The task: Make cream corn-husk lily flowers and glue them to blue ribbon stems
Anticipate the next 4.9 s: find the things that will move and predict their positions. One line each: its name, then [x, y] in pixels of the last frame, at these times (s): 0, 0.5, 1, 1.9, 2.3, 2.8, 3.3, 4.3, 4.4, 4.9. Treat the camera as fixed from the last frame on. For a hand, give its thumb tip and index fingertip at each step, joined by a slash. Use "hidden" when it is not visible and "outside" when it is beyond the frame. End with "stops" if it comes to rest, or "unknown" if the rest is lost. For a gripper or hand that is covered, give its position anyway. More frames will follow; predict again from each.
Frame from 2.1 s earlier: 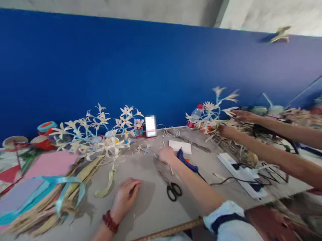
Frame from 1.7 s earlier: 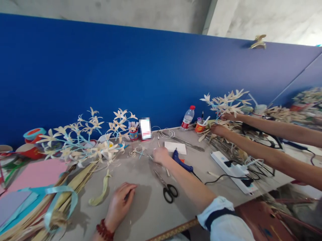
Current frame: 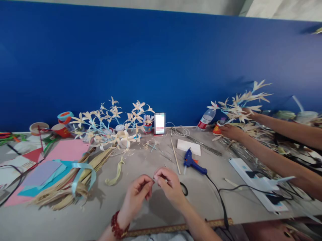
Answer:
pale yellow-green corn husk piece: [118, 175] [118, 175] [118, 175] [118, 175] [117, 169] [146, 173] [151, 181] [147, 190] [147, 191] [147, 192]
left hand: [152, 182]/[152, 187] [144, 180]/[150, 176] [151, 179]/[155, 183] [142, 181]/[144, 184] [114, 178]/[114, 179] [142, 187]/[145, 187] [148, 191]/[148, 193] [149, 186]/[149, 189] stops
right hand: [157, 177]/[157, 183] [161, 173]/[161, 179] [158, 176]/[157, 181] [158, 174]/[159, 180] [160, 174]/[160, 178] [152, 179]/[154, 182] [150, 183]/[153, 188] [151, 187]/[153, 191] stops

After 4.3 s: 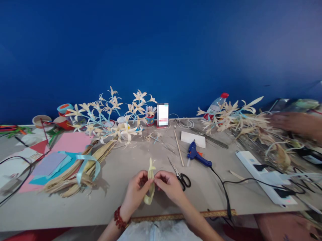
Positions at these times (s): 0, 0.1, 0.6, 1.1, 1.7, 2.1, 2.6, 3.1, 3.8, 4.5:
pale yellow-green corn husk piece: [150, 182] [150, 183] [150, 185] [150, 183] [116, 159] [119, 163] stops
thin cream corn husk strip: hidden hidden hidden hidden [183, 164] [165, 169] [164, 172] [162, 173] [160, 172] [158, 173]
left hand: [152, 178]/[152, 181] [152, 178]/[152, 181] [150, 179]/[152, 179] [148, 179]/[148, 182] [120, 162]/[117, 156] [163, 172]/[163, 177] [161, 177]/[157, 179] [156, 175]/[154, 180] [146, 175]/[148, 182] [141, 176]/[144, 177]
right hand: [154, 179]/[156, 183] [155, 179]/[156, 183] [156, 180]/[155, 182] [155, 180]/[156, 183] [186, 162]/[189, 165] [166, 170]/[166, 172] [161, 173]/[163, 176] [165, 167]/[171, 173] [174, 161]/[177, 172] [176, 160]/[178, 180]

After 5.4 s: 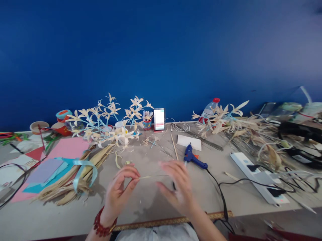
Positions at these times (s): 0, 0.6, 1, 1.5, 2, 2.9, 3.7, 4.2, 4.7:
left hand: [135, 179]/[138, 180] [136, 181]/[140, 167] [141, 177]/[147, 177] [141, 177]/[147, 176] [152, 177]/[153, 179] [154, 179]/[153, 183] [152, 180]/[152, 183] [153, 180]/[156, 179] [153, 180]/[151, 187]
right hand: [162, 179]/[162, 167] [152, 181]/[152, 187] [152, 180]/[154, 190] [154, 175]/[150, 188] [159, 169]/[158, 181] [160, 173]/[160, 177] [157, 173]/[159, 175] [159, 170]/[161, 175] [159, 170]/[161, 177]

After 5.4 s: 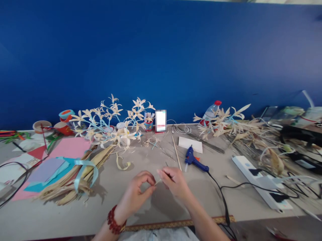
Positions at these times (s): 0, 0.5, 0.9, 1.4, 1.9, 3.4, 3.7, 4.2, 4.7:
thin cream corn husk strip: [158, 182] [161, 181] [159, 183] [162, 182] [161, 181] [152, 178] [153, 180] [152, 177] [152, 178]
left hand: [156, 186]/[155, 188] [159, 180]/[158, 188] [160, 182]/[158, 187] [157, 180]/[157, 188] [155, 180]/[157, 186] [147, 177]/[150, 178] [153, 180]/[151, 181] [151, 178]/[150, 181] [149, 177]/[149, 179]
right hand: [159, 171]/[167, 184] [162, 170]/[164, 184] [159, 177]/[161, 184] [164, 170]/[169, 184] [162, 170]/[169, 183] [154, 185]/[159, 193] [156, 189]/[160, 195] [158, 179]/[151, 177] [157, 178]/[152, 181]

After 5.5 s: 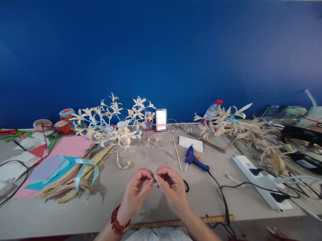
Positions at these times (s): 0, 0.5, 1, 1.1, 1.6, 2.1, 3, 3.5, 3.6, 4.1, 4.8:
left hand: [151, 179]/[152, 181] [153, 179]/[153, 180] [151, 179]/[154, 181] [151, 179]/[154, 181] [152, 178]/[154, 181] [154, 177]/[154, 182] [154, 176]/[153, 180] [153, 177]/[153, 181] [154, 177]/[153, 180] [152, 176]/[154, 174] [149, 172]/[153, 175]
right hand: [157, 176]/[155, 178] [158, 178]/[154, 179] [161, 180]/[157, 182] [161, 180]/[157, 182] [160, 182]/[158, 185] [160, 184]/[158, 186] [158, 181]/[152, 180] [158, 182]/[151, 180] [158, 181]/[151, 181] [159, 175]/[158, 177] [157, 174]/[156, 177]

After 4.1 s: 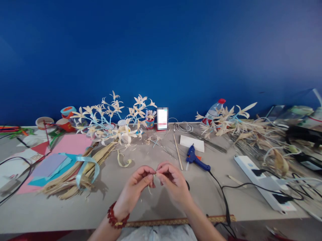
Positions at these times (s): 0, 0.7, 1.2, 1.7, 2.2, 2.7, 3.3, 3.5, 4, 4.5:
left hand: [153, 175]/[154, 173] [149, 171]/[154, 173] [153, 174]/[153, 179] [152, 172]/[154, 176] [153, 175]/[154, 178] [154, 175]/[154, 180] [154, 175]/[153, 182] [153, 176]/[152, 182] [155, 176]/[156, 179] [150, 176]/[151, 173]

